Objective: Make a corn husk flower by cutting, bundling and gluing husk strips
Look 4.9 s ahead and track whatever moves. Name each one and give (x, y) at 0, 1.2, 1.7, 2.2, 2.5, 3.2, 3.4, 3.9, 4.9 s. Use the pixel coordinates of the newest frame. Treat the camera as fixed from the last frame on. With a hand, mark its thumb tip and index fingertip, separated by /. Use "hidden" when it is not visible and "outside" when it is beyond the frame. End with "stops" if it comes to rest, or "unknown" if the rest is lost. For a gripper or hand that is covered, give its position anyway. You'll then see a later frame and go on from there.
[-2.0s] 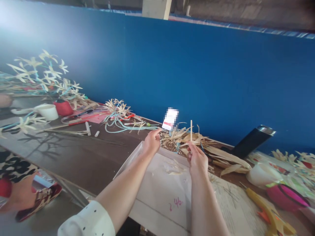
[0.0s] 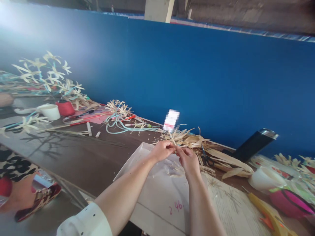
thin pale stick: (173, 140) (172, 139) (172, 140) (177, 140) (177, 139) (189, 135) (189, 135) (190, 135) (202, 139)
right hand: (178, 147)/(176, 151) (176, 148)/(175, 145) (176, 148)/(176, 145) (182, 147)/(180, 143) (181, 147)/(181, 143) (182, 146)/(181, 145) (182, 146)/(181, 145) (181, 147)/(182, 146) (189, 147)/(191, 144)

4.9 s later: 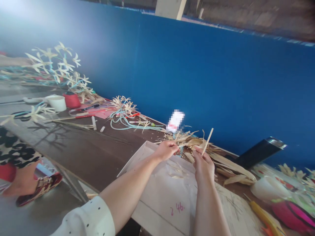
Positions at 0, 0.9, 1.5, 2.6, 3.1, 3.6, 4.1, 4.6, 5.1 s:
thin pale stick: (207, 142) (190, 141) (175, 141) (187, 137) (175, 141) (202, 142) stops
left hand: (178, 147)/(179, 152) (177, 146)/(179, 152) (176, 149)/(177, 154) (175, 146)/(177, 149) (177, 148)/(177, 153) (176, 149)/(177, 153) (180, 155)/(180, 160) (176, 169)/(174, 169) (178, 158)/(173, 159)
right hand: (193, 149)/(196, 147) (190, 148)/(184, 146) (180, 150)/(176, 148) (188, 149)/(187, 143) (181, 150)/(179, 147) (200, 150)/(202, 147) (202, 149)/(200, 147) stops

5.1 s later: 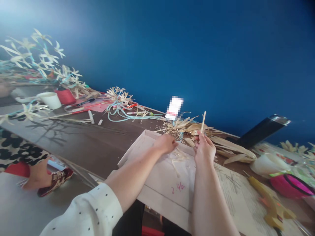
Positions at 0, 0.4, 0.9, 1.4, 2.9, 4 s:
thin pale stick: (203, 124) (201, 123) (201, 123) (201, 123) (176, 128) (184, 124)
left hand: (177, 143)/(173, 145) (180, 147)/(175, 147) (179, 147)/(178, 148) (176, 148)/(177, 150) (179, 135)/(179, 138) (180, 134)/(176, 139)
right hand: (199, 132)/(197, 131) (198, 132)/(196, 131) (198, 132)/(196, 131) (198, 132)/(196, 131) (181, 136)/(178, 134) (187, 133)/(187, 130)

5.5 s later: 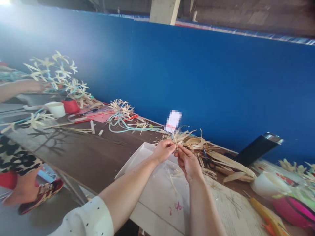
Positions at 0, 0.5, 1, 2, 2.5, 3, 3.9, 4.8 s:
thin pale stick: (175, 141) (193, 138) (178, 140) (178, 141) (198, 141) (191, 138) (194, 137) (182, 138)
small corn husk strip bundle: (175, 146) (174, 145) (175, 145) (173, 145) (173, 146) (176, 149) (176, 148) (171, 140)
left hand: (175, 146)/(175, 150) (175, 146)/(175, 150) (175, 144)/(174, 150) (175, 147)/(173, 152) (175, 147)/(173, 152) (178, 150)/(174, 155) (178, 149)/(178, 153) (173, 142)/(173, 143)
right hand: (178, 148)/(176, 144) (192, 147)/(192, 143) (181, 148)/(180, 145) (182, 149)/(180, 144) (196, 148)/(197, 146) (183, 148)/(183, 147) (187, 147)/(186, 147) (179, 149)/(177, 149)

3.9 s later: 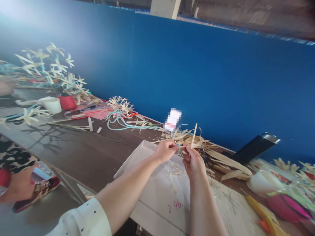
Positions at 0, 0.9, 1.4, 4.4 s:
thin pale stick: (194, 136) (182, 137) (174, 142) hidden
small corn husk strip bundle: (176, 146) (171, 138) (167, 134) (172, 144)
left hand: (178, 147)/(178, 152) (173, 141)/(173, 141) (170, 136)/(168, 137) (172, 146)/(173, 147)
right hand: (187, 146)/(185, 146) (179, 148)/(176, 147) (173, 149)/(171, 150) unknown

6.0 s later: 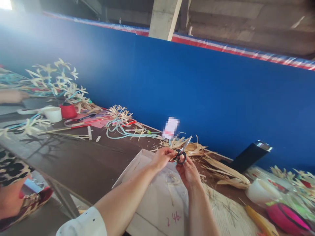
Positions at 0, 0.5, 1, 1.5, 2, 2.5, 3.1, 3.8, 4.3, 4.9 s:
small corn husk strip bundle: (174, 152) (170, 149) (167, 145) (167, 143) (166, 142) (166, 144) (165, 141) (164, 142) stops
black-handled scissors: (182, 153) (184, 153) (178, 154) (176, 158) (175, 157) stops
left hand: (178, 152)/(174, 155) (173, 148)/(172, 149) (170, 146)/(170, 147) (167, 146)/(169, 145) (167, 146)/(167, 145) (167, 145)/(168, 145) (166, 146)/(165, 140) (166, 147)/(166, 141) (166, 144)/(165, 148) (166, 145)/(166, 148)
right hand: (181, 156)/(179, 151) (184, 156)/(182, 150) (178, 160)/(177, 152) (175, 161)/(175, 156) (174, 162)/(174, 157) stops

